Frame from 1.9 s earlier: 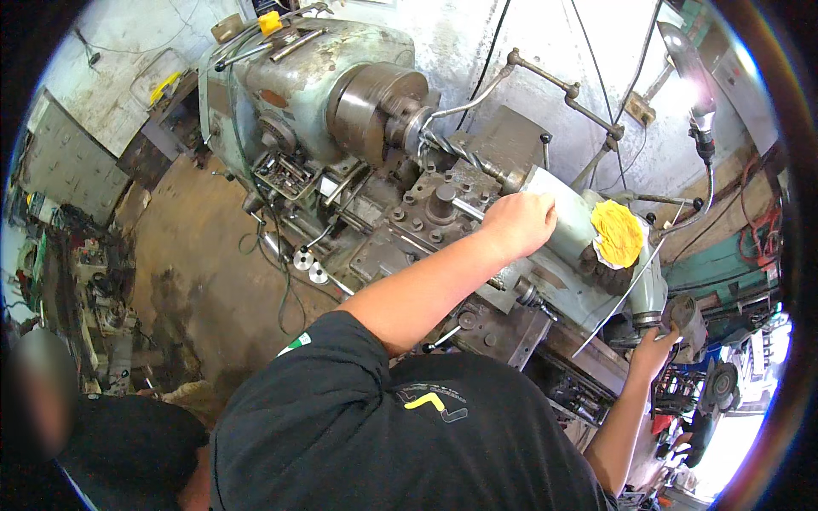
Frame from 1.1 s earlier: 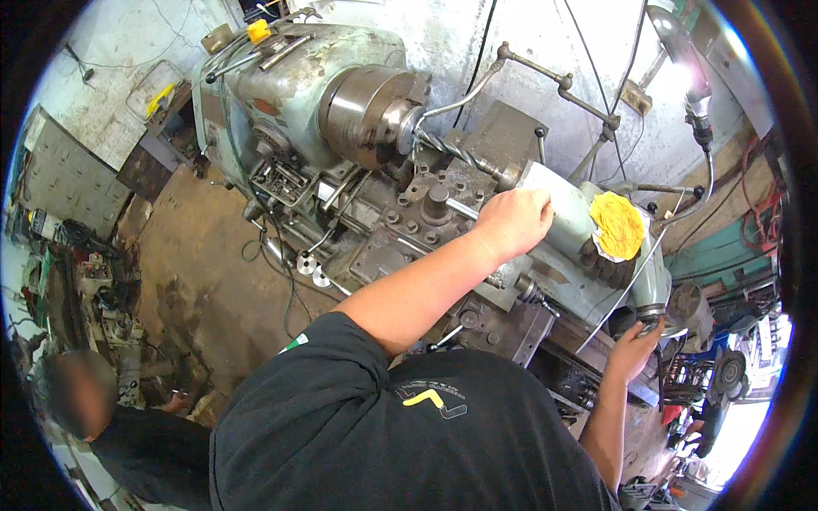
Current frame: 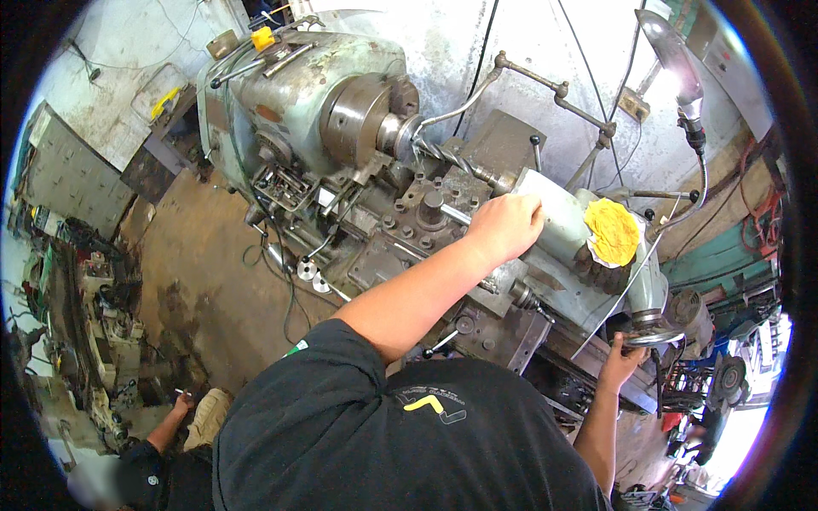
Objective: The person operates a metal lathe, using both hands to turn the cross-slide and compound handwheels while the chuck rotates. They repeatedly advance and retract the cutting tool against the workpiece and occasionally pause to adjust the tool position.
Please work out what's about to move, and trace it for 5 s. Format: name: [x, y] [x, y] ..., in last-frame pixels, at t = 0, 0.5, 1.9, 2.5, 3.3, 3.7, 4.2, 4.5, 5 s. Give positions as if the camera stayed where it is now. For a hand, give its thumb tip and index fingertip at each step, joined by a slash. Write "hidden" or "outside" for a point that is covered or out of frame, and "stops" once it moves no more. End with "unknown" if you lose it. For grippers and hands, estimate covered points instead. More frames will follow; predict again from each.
left hand: [539, 213]/[530, 213] [538, 211]/[529, 210] [536, 209]/[529, 209] [630, 307]/[623, 301] [663, 345]/[664, 335] [659, 346]/[662, 333] [648, 350]/[660, 331] [639, 354]/[653, 331] [620, 354]/[639, 332]
right hand: [619, 333]/[630, 331] [609, 337]/[618, 332] [605, 339]/[614, 331] [607, 340]/[614, 329] [618, 337]/[625, 330] [691, 328]/[670, 324] [675, 319]/[662, 318] [673, 322]/[662, 322] [666, 327]/[665, 324]

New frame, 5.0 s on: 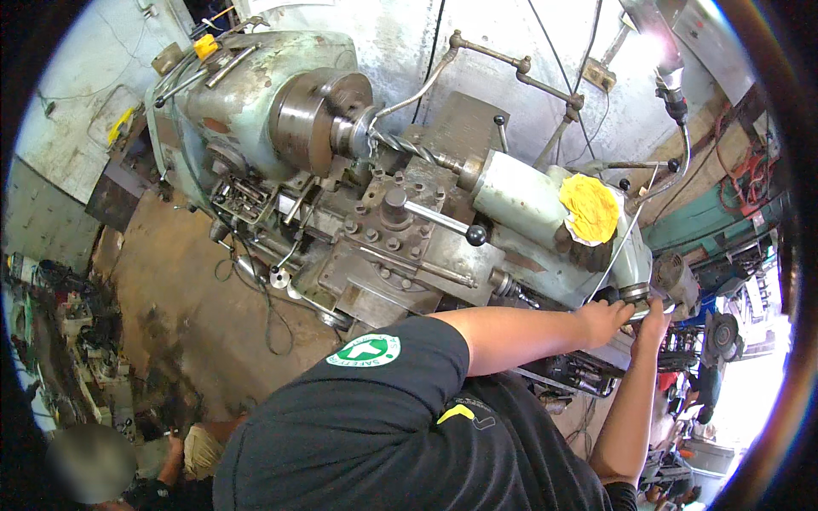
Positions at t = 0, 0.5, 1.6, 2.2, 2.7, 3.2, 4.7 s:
left hand: [610, 330]/[626, 306] [601, 335]/[618, 311] [654, 309]/[641, 296] [646, 309]/[639, 287] [639, 309]/[629, 293] [584, 257]/[573, 243] [485, 199]/[469, 193]
right hand: [654, 297]/[653, 294] [650, 302]/[661, 295] [665, 331]/[666, 320] [649, 291]/[640, 284] [644, 298]/[641, 284] [643, 301]/[643, 289] [636, 312]/[639, 300]

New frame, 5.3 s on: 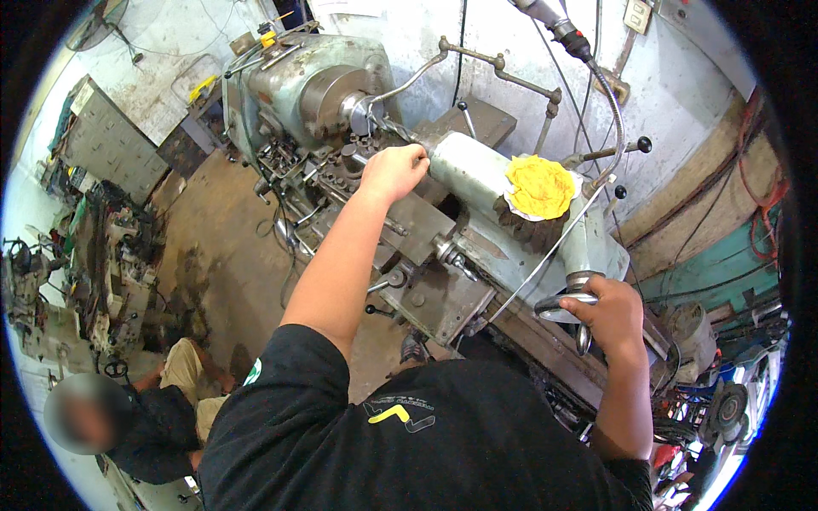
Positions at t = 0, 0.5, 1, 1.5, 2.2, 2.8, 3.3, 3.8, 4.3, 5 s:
right hand: [564, 306]/[583, 291] [546, 307]/[574, 298] [540, 308]/[568, 300] [535, 309]/[555, 302] [547, 305]/[546, 305] [541, 306]/[541, 303] [600, 291]/[612, 277] [594, 303]/[596, 298] [582, 302]/[595, 297] [573, 300]/[593, 302]

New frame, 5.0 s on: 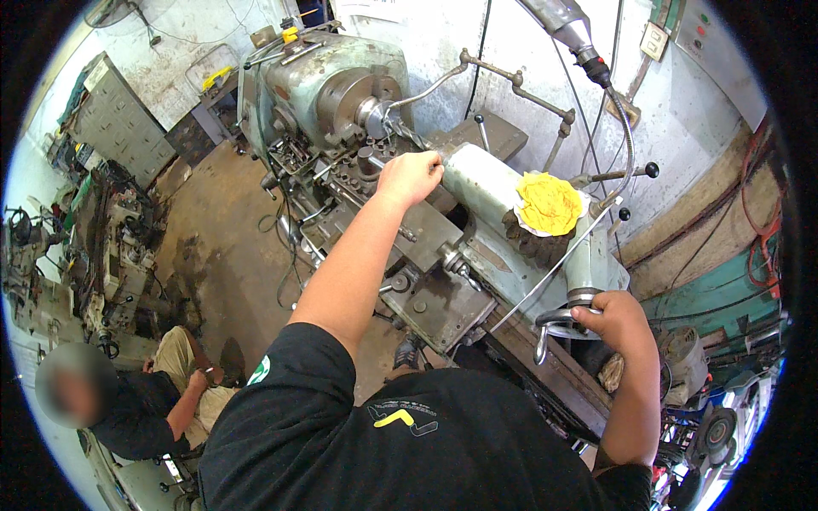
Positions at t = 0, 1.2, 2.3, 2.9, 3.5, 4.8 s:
right hand: [574, 316]/[592, 318] [565, 314]/[587, 317] [545, 318]/[577, 320] [542, 318]/[574, 318] [541, 319]/[565, 315] [537, 320]/[545, 311]

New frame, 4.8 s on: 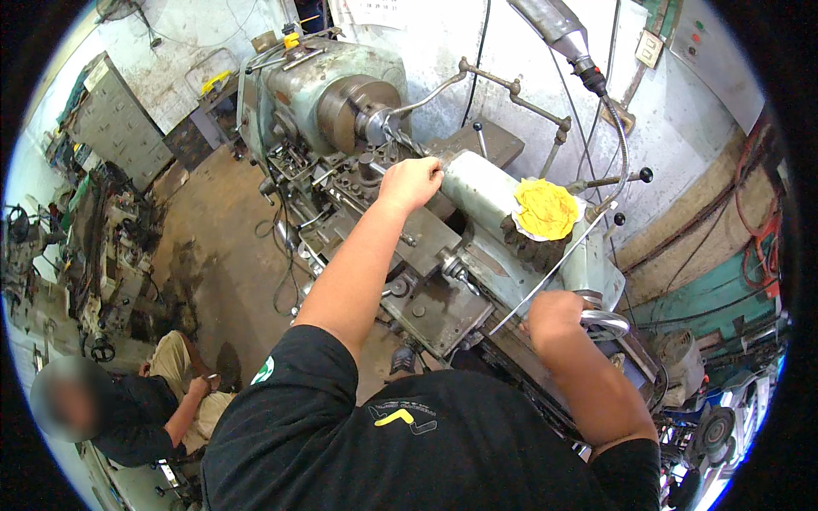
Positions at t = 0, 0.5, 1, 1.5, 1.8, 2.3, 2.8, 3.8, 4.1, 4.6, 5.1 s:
right hand: [535, 323]/[543, 315] [595, 320]/[597, 314] [588, 314]/[594, 314] [575, 312]/[588, 314] [573, 311]/[589, 314] [564, 311]/[586, 317] [559, 312]/[583, 317] [550, 314]/[576, 317] [547, 314]/[575, 317] [544, 313]/[569, 316] [537, 312]/[563, 316]

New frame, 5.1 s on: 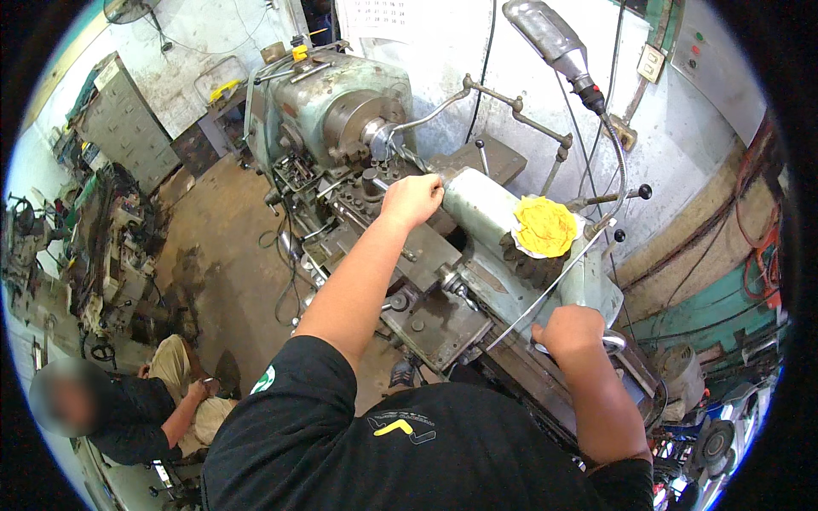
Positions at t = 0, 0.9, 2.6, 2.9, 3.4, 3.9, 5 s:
right hand: [534, 329]/[560, 332] [538, 330]/[548, 329] [614, 323]/[602, 342] [604, 325]/[603, 341] [599, 324]/[599, 340] [597, 323]/[597, 337] [589, 320]/[598, 337]

